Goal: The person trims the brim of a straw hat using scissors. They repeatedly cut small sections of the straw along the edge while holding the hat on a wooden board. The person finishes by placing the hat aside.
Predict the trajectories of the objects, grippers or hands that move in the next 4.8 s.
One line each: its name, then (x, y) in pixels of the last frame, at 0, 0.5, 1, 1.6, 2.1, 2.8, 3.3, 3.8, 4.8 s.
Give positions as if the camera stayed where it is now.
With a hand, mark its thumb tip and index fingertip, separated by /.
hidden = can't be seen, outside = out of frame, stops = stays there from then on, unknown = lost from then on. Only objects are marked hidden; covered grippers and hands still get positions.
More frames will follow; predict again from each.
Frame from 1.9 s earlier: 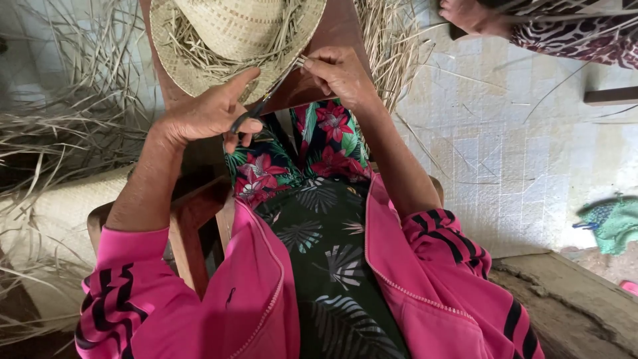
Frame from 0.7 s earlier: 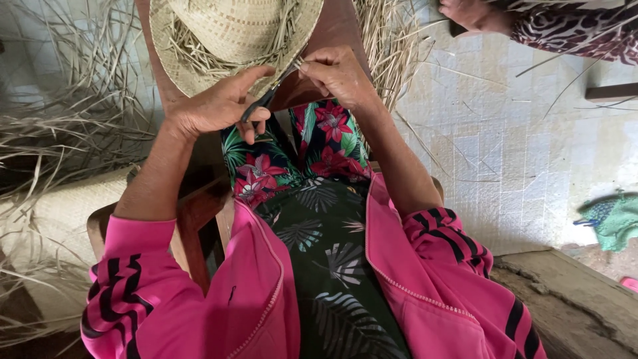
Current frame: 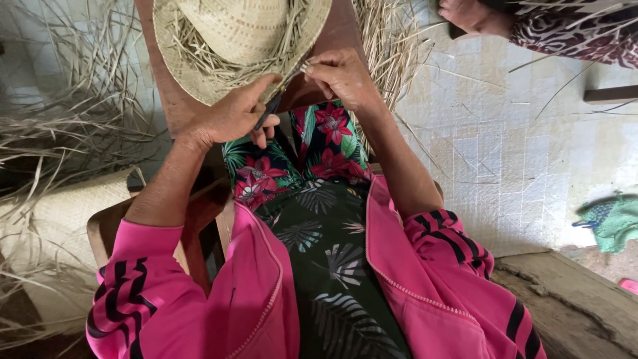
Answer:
woven straw hat: (241, 32) (242, 34) (239, 35) (237, 41) (239, 41) (234, 42) (231, 45) (233, 40) (233, 39)
black-handled scissors: (282, 88) (280, 96) (279, 96) (246, 113) (228, 89) (243, 76) (228, 62) (227, 95) (239, 42)
left hand: (279, 117)/(281, 73) (277, 122)/(284, 82) (277, 119)/(283, 83) (260, 137)/(245, 106) (251, 100)/(227, 81) (273, 96)/(244, 81) (265, 84)/(240, 70) (239, 98)/(212, 75) (273, 71)/(245, 60)
right hand: (305, 69)/(305, 79) (306, 73)/(308, 84) (309, 75)/(312, 87) (344, 12)/outside (309, 39)/(311, 40) (302, 49)/(307, 58) (306, 55)/(310, 59) (317, 33)/(318, 31) (298, 72)/(295, 76)

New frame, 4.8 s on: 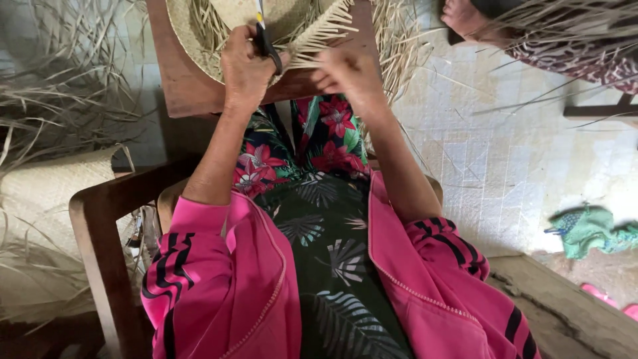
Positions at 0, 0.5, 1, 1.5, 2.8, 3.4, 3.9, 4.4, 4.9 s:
black-handled scissors: (260, 20) (264, 29) (237, 45) (235, 48) (246, 60) (240, 55) (244, 58) (248, 57) (250, 57)
left hand: (291, 55)/(264, 40) (296, 58)/(269, 40) (272, 69)/(250, 47) (274, 75)/(249, 54) (281, 83)/(257, 62) (277, 79)/(253, 57) (280, 80)/(255, 59) (283, 81)/(259, 60) (285, 79)/(260, 58)
right hand: (322, 58)/(315, 62) (304, 98)/(304, 110) outside outside (341, 32)/(355, 15) (343, 52)/(338, 44) (343, 56)/(344, 55) (331, 41)/(336, 53) (328, 42)/(330, 45)

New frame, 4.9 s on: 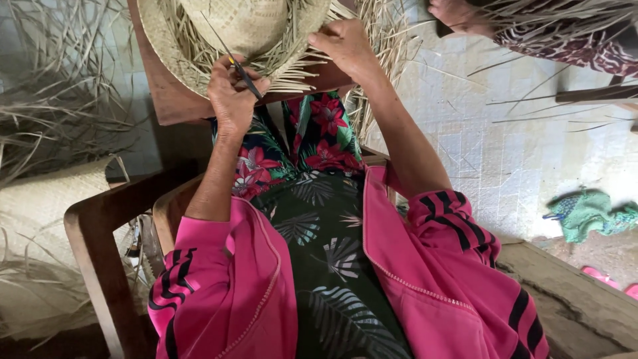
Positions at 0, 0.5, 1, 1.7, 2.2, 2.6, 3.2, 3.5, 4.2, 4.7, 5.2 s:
black-handled scissors: (232, 61) (234, 61) (240, 64) (244, 63) (254, 61) (259, 50) (251, 35) (253, 34) (281, 61) (269, 50) (265, 46)
left hand: (269, 81)/(242, 62) (269, 81)/(243, 62) (273, 80)/(246, 62) (275, 76)/(249, 59) (262, 70)/(254, 60) (287, 67)/(258, 50) (283, 61)/(255, 41) (281, 59)/(256, 40) (276, 82)/(263, 56) (283, 77)/(259, 52) (273, 72)/(257, 51)
right hand: (310, 41)/(312, 44) (304, 42)/(324, 47) (296, 54)/(305, 62) (291, 55)/(306, 56) (293, 59)/(313, 66) (294, 50)/(319, 51) (305, 68)/(309, 56) (304, 80)/(305, 75) (287, 70)/(289, 76) (316, 62)/(312, 68) (299, 81)/(306, 78)

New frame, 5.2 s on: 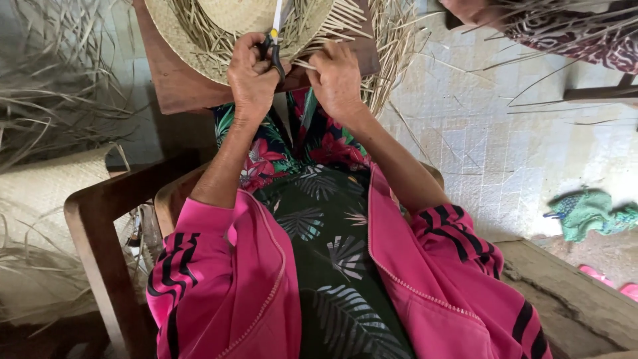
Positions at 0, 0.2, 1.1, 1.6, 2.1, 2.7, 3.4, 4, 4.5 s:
woven straw hat: (239, 15) (241, 16) (245, 5) (249, 2) (242, 9) (250, 9) (254, 5) outside outside
black-handled scissors: (274, 34) (279, 34) (195, 88) (192, 88) (259, 68) (265, 48) (237, 49) (272, 62) (273, 88)
left hand: (281, 61)/(265, 39) (283, 58)/(269, 40) (231, 84)/(197, 81) (208, 88)/(194, 87) (277, 82)/(256, 59) (258, 75)/(250, 48) (261, 78)/(238, 46) (273, 100)/(265, 69) (267, 129)/(256, 131)
right hand: (308, 71)/(314, 68) (305, 69)/(306, 72) outside/(360, 2) (347, 16)/outside (307, 57)/(309, 55) (304, 66)/(308, 70) (309, 65)/(307, 65) (320, 56)/(313, 58) (323, 48)/(315, 56)

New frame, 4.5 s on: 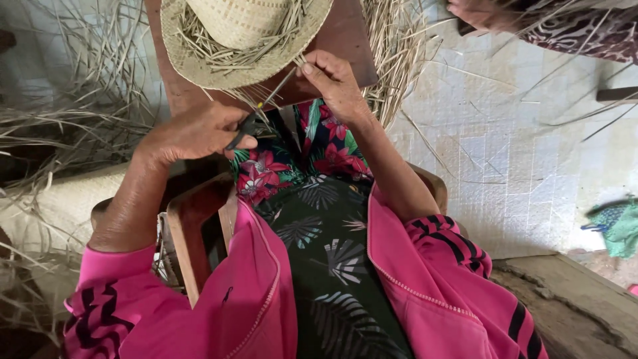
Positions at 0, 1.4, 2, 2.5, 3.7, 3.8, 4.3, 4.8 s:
black-handled scissors: (260, 106) (268, 75) (270, 75) (269, 74) (254, 89) (253, 77) (249, 53) (271, 77)
left hand: (254, 144)/(246, 145) (257, 107)/(267, 70) (258, 108)/(262, 54) (259, 106)/(268, 66) (238, 78)/(242, 67) (260, 80)/(242, 59) (278, 73)/(250, 54) (290, 85)/(263, 69)
right hand: (304, 67)/(298, 75) (306, 61)/(304, 75) (304, 65)/(305, 78) (302, 66)/(308, 80) (338, 37)/(353, 40) (329, 35)/(332, 37) (314, 48)/(322, 56) (322, 70)/(325, 66)

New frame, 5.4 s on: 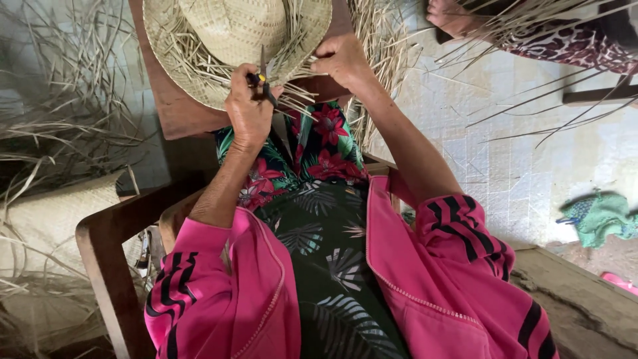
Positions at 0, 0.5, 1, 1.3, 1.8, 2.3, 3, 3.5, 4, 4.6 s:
woven straw hat: (237, 34) (236, 34) (229, 34) (234, 28) (239, 27) (239, 27) (241, 24) (239, 19) (241, 19) (244, 22)
black-handled scissors: (262, 77) (268, 78) (260, 72) (263, 68) (275, 92) (269, 90) (274, 80) (263, 74) (267, 74) (269, 75)
left hand: (281, 86)/(254, 70) (282, 87)/(257, 69) (280, 87)/(255, 65) (272, 110)/(252, 54) (275, 128)/(262, 56) (268, 125)/(254, 58) (270, 114)/(265, 59) (254, 106)/(262, 63) (259, 107)/(268, 70) (257, 108)/(268, 73)
right hand: (312, 68)/(314, 58) (302, 55)/(315, 60) (306, 71)/(305, 73) (310, 61)/(305, 68) (308, 60)/(307, 72) (309, 59)/(306, 68) (303, 61)/(302, 72) (295, 61)/(294, 71) (296, 65)/(295, 76) (299, 69)/(298, 78)

